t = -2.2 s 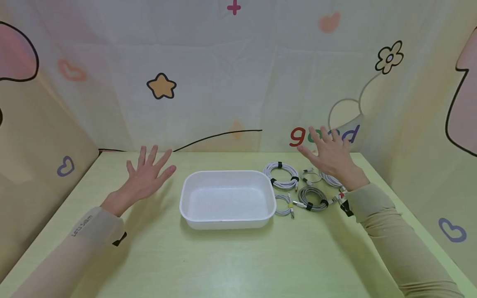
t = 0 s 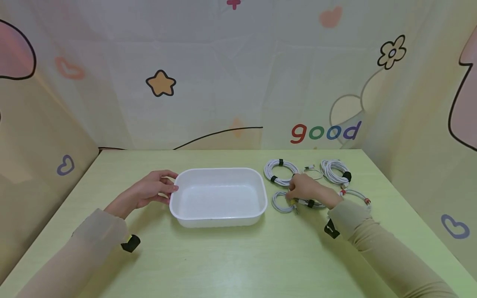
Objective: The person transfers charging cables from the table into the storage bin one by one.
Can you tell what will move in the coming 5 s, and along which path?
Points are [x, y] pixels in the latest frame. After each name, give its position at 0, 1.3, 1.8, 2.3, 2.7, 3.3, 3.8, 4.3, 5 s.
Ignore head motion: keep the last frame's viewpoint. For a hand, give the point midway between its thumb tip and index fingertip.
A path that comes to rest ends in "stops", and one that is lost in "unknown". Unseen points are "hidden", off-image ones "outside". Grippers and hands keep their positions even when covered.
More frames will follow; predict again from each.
small coiled cable with yellow tie: [283, 202] [281, 185] [274, 176] [260, 177] [251, 177] [233, 177] [219, 178] [208, 180] [196, 186]
right hand: [290, 192] [286, 179] [279, 173] [267, 172] [257, 172] [241, 171] [228, 174] [218, 174] [207, 179]

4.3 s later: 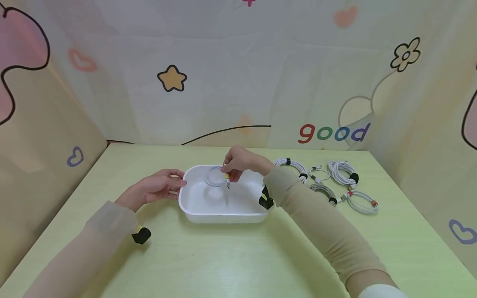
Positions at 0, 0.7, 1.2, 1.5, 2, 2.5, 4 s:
small coiled cable with yellow tie: [216, 177] [204, 183] [200, 185] [202, 190] stops
right hand: [226, 172] [215, 176] [212, 176] [211, 176] [226, 163] [265, 144] [299, 166]

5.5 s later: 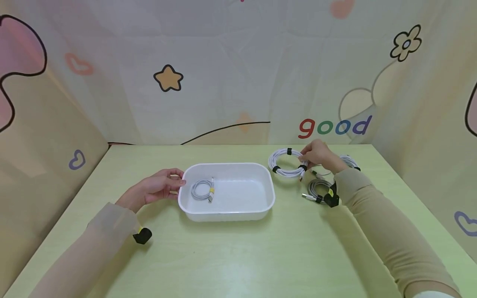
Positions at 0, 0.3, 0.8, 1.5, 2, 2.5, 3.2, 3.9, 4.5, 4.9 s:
white cable coil with three black straps: [288, 163] [285, 159] [277, 157] [257, 161] [239, 166] [223, 173] [211, 183] [207, 189] [207, 191] [208, 194]
right hand: [297, 158] [295, 154] [288, 152] [269, 154] [252, 158] [238, 163] [226, 171] [222, 176] [222, 178] [223, 173]

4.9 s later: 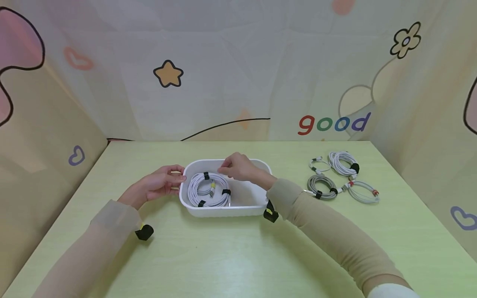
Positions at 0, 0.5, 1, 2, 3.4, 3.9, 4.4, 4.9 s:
thick white cable coil with one black strap: [344, 163] [344, 163] [344, 163] hidden [341, 160] [338, 158] [331, 154] [321, 151]
right hand: [224, 170] [252, 147] [290, 133] unknown

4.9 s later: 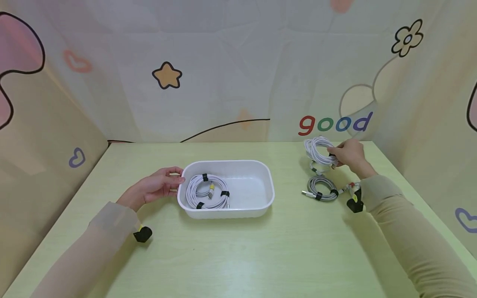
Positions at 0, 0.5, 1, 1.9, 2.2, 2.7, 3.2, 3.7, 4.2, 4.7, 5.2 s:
thick white cable coil with one black strap: [320, 151] [309, 151] [300, 152] [280, 154] [272, 157] [261, 163] [249, 171] [243, 178] [242, 181] [246, 189] [246, 189]
right hand: [326, 152] [317, 152] [308, 152] [288, 152] [281, 155] [270, 160] [260, 167] [254, 171] [252, 173] [263, 161] [310, 155]

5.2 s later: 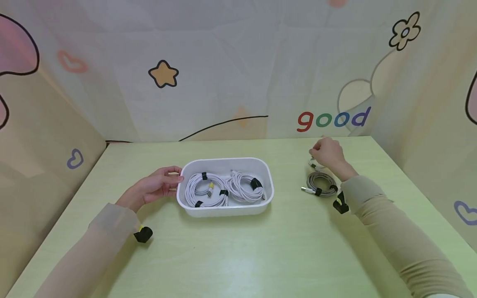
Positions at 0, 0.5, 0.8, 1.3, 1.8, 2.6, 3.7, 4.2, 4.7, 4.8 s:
short white single-loop cable: [317, 163] [317, 163] [319, 163] [319, 165] [322, 166] [321, 164] [299, 158] [287, 158] [273, 160] [270, 161]
right hand: [309, 152] [325, 163] [323, 163] [330, 165] [331, 163] [327, 157] [305, 150] [293, 149] [278, 152] [275, 152]

